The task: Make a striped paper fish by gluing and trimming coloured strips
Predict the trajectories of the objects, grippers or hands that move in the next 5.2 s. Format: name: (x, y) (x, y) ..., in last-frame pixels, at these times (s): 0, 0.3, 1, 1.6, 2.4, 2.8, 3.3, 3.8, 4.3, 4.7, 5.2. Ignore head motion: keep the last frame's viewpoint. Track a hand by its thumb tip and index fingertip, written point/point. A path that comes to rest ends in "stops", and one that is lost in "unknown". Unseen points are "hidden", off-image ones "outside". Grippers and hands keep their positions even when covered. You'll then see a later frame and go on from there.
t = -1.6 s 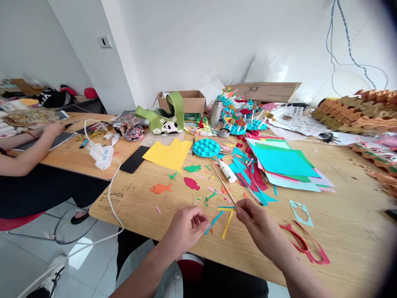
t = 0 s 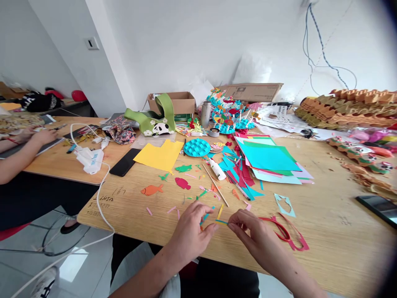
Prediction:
yellow paper strip: (220, 212) (220, 212) (216, 244) (210, 229) (220, 226) (221, 226) (203, 214) (199, 206) (201, 198) (197, 197) (197, 194)
blue paper strip: (208, 214) (208, 214) (208, 214) (208, 214) (208, 214) (206, 219) (203, 214) (200, 208) (199, 203) (199, 200) (198, 196)
blue and yellow paper strip: (221, 222) (235, 218) (224, 231) (212, 223) (217, 200) (217, 201) hidden hidden hidden hidden hidden
left hand: (214, 225)/(216, 215) (222, 247)/(222, 234) (212, 266)/(217, 265) (209, 270)/(222, 270) (197, 238)/(195, 234) (195, 227)/(197, 233) (204, 215)/(203, 219) (204, 207)/(200, 209) (206, 202)/(206, 203) (205, 198)/(205, 202) (200, 191)/(200, 195)
right hand: (230, 222)/(231, 230) (242, 220)/(246, 230) (232, 229)/(233, 240) (218, 225)/(216, 229) (222, 203)/(222, 209) (222, 203)/(224, 210) (209, 193)/(206, 198) (205, 189)/(203, 192) (210, 185)/(208, 188) (208, 187)/(207, 190) (210, 184)/(209, 186)

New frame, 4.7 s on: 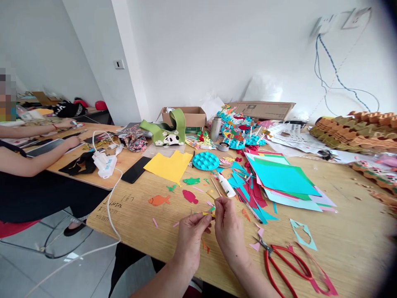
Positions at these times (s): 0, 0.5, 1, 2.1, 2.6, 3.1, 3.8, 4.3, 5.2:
yellow paper strip: (208, 214) (208, 210) (208, 191) (207, 191) (202, 187) (201, 186) (202, 185) (199, 185) (197, 186)
blue paper strip: (210, 217) (210, 213) hidden (210, 196) (205, 193) (204, 192) (206, 192) hidden hidden
left hand: (214, 216)/(214, 220) (209, 207)/(208, 211) (210, 188)/(208, 193) (202, 184)/(200, 190) (199, 181)/(196, 188) (197, 181)/(195, 188) (198, 181)/(196, 187) stops
right hand: (218, 204)/(216, 207) (220, 200)/(218, 203) (214, 178)/(212, 179) (215, 174)/(216, 180) (206, 187)/(207, 192) (205, 187)/(206, 193) (205, 185)/(205, 191) (201, 187)/(202, 193) (199, 188)/(200, 193)

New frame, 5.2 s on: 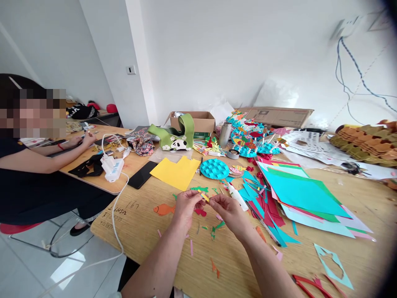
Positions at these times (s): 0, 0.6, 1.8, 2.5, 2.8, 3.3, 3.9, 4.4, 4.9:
left hand: (206, 194)/(205, 195) (204, 193)/(205, 194) (210, 197)/(208, 198) (212, 197)/(210, 200) (213, 199)/(211, 201) (214, 198)/(210, 201) (209, 195)/(206, 198) stops
right hand: (208, 200)/(209, 206) (209, 199)/(211, 205) (211, 198)/(211, 204) (214, 201)/(213, 205) (214, 201)/(214, 205) (213, 201)/(213, 206) (213, 198)/(213, 206) (214, 195)/(214, 205) (212, 198)/(215, 209)

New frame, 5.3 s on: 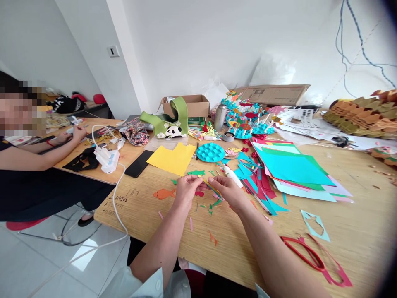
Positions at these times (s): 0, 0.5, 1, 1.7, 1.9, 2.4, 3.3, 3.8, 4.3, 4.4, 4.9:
red-handled scissors: (301, 251) (301, 251) (301, 251) (301, 251) (301, 251) (301, 251) (308, 293) (221, 212) (213, 203) (216, 203) (217, 203)
yellow paper strip: (207, 181) (207, 185) (213, 193) (217, 185) (215, 178) (211, 173) (209, 174) (204, 170) (205, 172) (208, 173) (211, 175)
blue paper strip: (215, 191) hidden hidden (220, 187) (221, 179) (215, 174) (212, 174) (207, 171) (210, 172) stops
left hand: (206, 177)/(203, 180) (205, 176)/(204, 178) (215, 194)/(214, 196) (210, 184)/(208, 187) (208, 181)/(206, 183) (206, 177)/(203, 179) (204, 176)/(200, 178) (199, 173)/(195, 176) (199, 174)/(195, 176) (202, 175)/(197, 177) (203, 175)/(199, 178)
right hand: (207, 178)/(209, 188) (209, 183)/(210, 188) (214, 194)/(215, 198) (236, 180)/(232, 180) (279, 235)/(275, 237) (317, 269)/(294, 256) (308, 269)/(300, 268) (211, 192)/(214, 205) (202, 189)/(205, 206) stops

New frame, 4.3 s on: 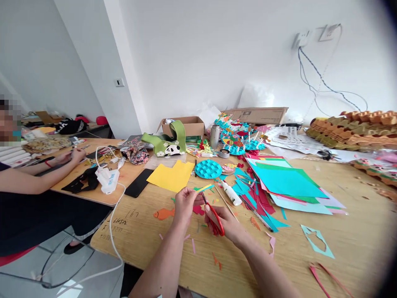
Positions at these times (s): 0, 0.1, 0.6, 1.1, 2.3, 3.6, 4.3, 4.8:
yellow paper strip: (204, 189) (207, 189) (210, 191) (211, 192) (211, 192) (209, 193) (207, 194) (206, 197)

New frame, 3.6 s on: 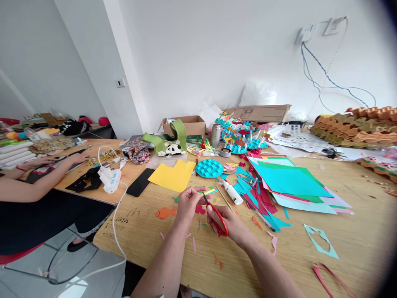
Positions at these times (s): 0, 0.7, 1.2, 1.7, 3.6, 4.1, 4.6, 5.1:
red-handled scissors: (216, 218) (216, 219) (217, 218) (218, 218) (261, 260) (262, 263) stops
yellow paper strip: (210, 192) (207, 193) (207, 196) (205, 197) hidden (212, 205) (213, 207) (213, 212)
blue paper strip: (209, 190) (207, 192) hidden hidden hidden (216, 210) (219, 211) (219, 224)
left hand: (203, 194)/(200, 197) (202, 195)/(198, 199) (202, 195)/(198, 198) (201, 195)/(199, 198) (194, 194)/(191, 193) (200, 201)/(197, 201) (203, 202)/(200, 204) (204, 205)/(202, 206)
right hand: (205, 206)/(210, 225) (206, 206)/(209, 226) (208, 205)/(211, 226) (209, 205)/(211, 227) (265, 255)/(269, 265) (215, 199)/(215, 210) (216, 203)/(216, 210) (216, 208)/(219, 213)

